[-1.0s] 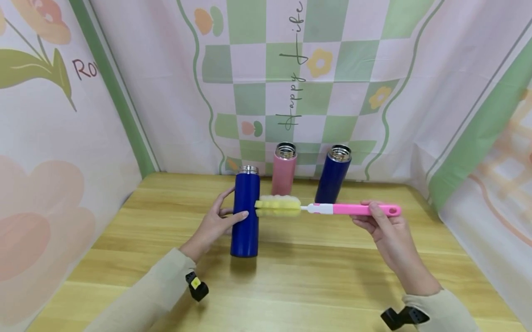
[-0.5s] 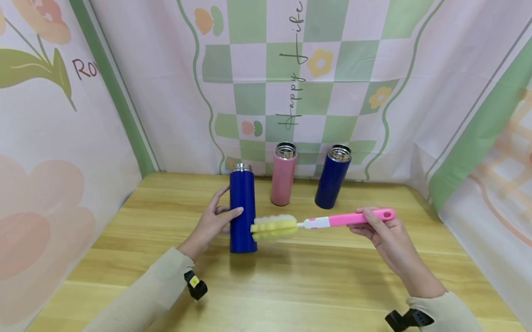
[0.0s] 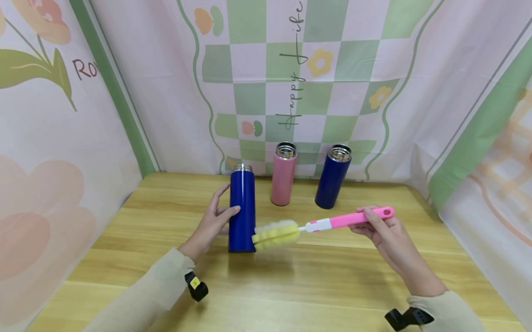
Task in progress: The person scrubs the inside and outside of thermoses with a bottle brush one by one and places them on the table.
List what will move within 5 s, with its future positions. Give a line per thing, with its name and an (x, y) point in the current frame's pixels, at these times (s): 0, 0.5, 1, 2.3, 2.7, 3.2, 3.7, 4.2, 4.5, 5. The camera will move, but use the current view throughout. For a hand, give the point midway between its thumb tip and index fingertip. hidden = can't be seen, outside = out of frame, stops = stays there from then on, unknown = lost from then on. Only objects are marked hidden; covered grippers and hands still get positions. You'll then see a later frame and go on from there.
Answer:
blue thermos: (242, 208) (245, 214) (246, 220) (247, 216) (245, 211) (237, 203) (236, 204) (237, 207) (239, 209) (245, 214)
bottle brush with pink handle and yellow sponge: (324, 224) (328, 212) (328, 209) (335, 198) (327, 206) (318, 222) (318, 225) (319, 218) (322, 209) (330, 202)
left hand: (244, 194) (248, 198) (255, 205) (255, 203) (250, 198) (240, 191) (238, 191) (244, 195) (247, 199) (253, 203)
right hand: (372, 212) (376, 204) (377, 202) (385, 198) (376, 203) (367, 213) (367, 213) (367, 208) (370, 203) (380, 198)

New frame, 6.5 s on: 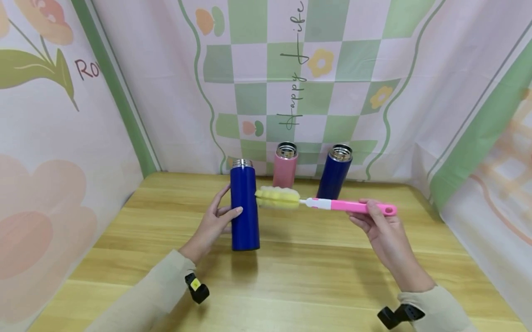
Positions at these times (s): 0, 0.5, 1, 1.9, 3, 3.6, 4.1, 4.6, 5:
bottle brush with pink handle and yellow sponge: (326, 204) (325, 222) (324, 225) (324, 216) (334, 191) (325, 201) (321, 210) (323, 226) (326, 228)
right hand: (374, 203) (375, 211) (373, 212) (372, 205) (385, 193) (375, 198) (371, 204) (371, 211) (373, 213)

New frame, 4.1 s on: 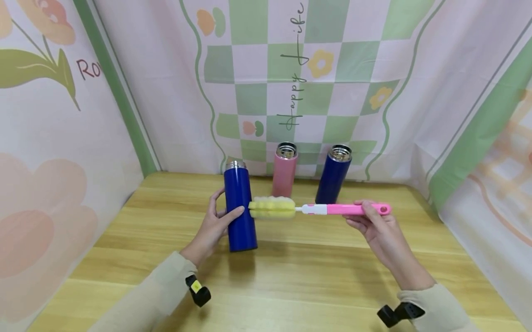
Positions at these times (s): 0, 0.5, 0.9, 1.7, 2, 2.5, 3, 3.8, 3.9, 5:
bottle brush with pink handle and yellow sponge: (320, 209) (322, 225) (325, 228) (297, 236) (296, 236) (307, 233) (307, 233) (295, 237) (292, 238) (307, 241)
right hand: (370, 204) (370, 211) (372, 212) (344, 218) (339, 220) (352, 216) (353, 215) (339, 218) (337, 219) (348, 222)

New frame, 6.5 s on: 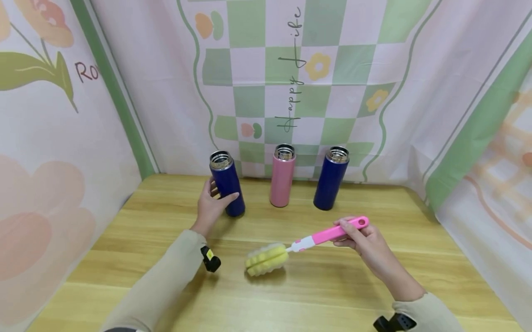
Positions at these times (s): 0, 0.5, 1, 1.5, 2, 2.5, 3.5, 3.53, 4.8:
bottle brush with pink handle and yellow sponge: (308, 243) (307, 242) (306, 241) (311, 241) (314, 241) (317, 240) (330, 239) stops
left hand: (238, 183) (240, 176) (241, 176) (241, 176) (239, 179) (253, 180) (289, 175) stops
right hand: (349, 224) (348, 225) (348, 224) (352, 224) (356, 222) (358, 222) (373, 222) (373, 222) (378, 220)

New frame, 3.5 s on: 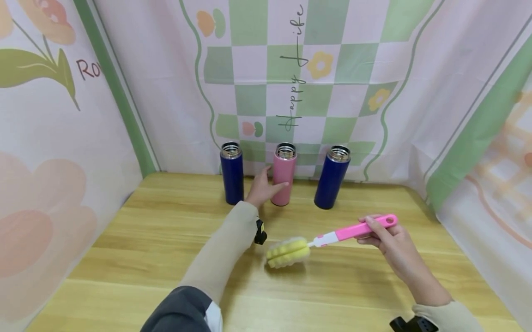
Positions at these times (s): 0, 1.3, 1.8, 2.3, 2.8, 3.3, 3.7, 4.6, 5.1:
pink thermos: (283, 175) (279, 179) (273, 186) (266, 193) (258, 204) (257, 208) (258, 212) (259, 212) (264, 215)
bottle brush with pink handle and yellow sponge: (331, 238) (334, 238) (334, 238) (338, 236) (344, 227) (355, 218) (369, 208) (360, 208) (354, 209)
left hand: (290, 173) (288, 177) (284, 184) (276, 193) (269, 204) (264, 212) (262, 216) (263, 214) (268, 216)
right hand: (374, 221) (379, 220) (381, 218) (385, 217) (394, 212) (410, 205) (427, 200) (416, 199) (405, 199)

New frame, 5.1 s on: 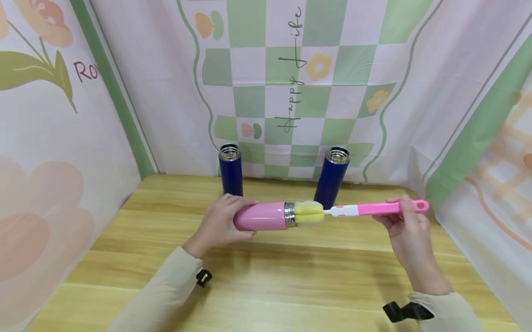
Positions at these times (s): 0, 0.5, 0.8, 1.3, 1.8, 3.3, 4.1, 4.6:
pink thermos: (263, 217) (282, 219) (276, 214) (268, 213) (264, 212) (258, 217) (270, 221) (270, 218)
bottle brush with pink handle and yellow sponge: (353, 210) (327, 213) (322, 211) (316, 211) (326, 209) (333, 212) (318, 217) (314, 216)
left hand: (268, 217) (285, 219) (281, 215) (271, 215) (268, 215) (263, 219) (275, 221) (275, 219)
right hand: (405, 199) (352, 206) (347, 203) (359, 204) (377, 200) (383, 204) (355, 209) (340, 210)

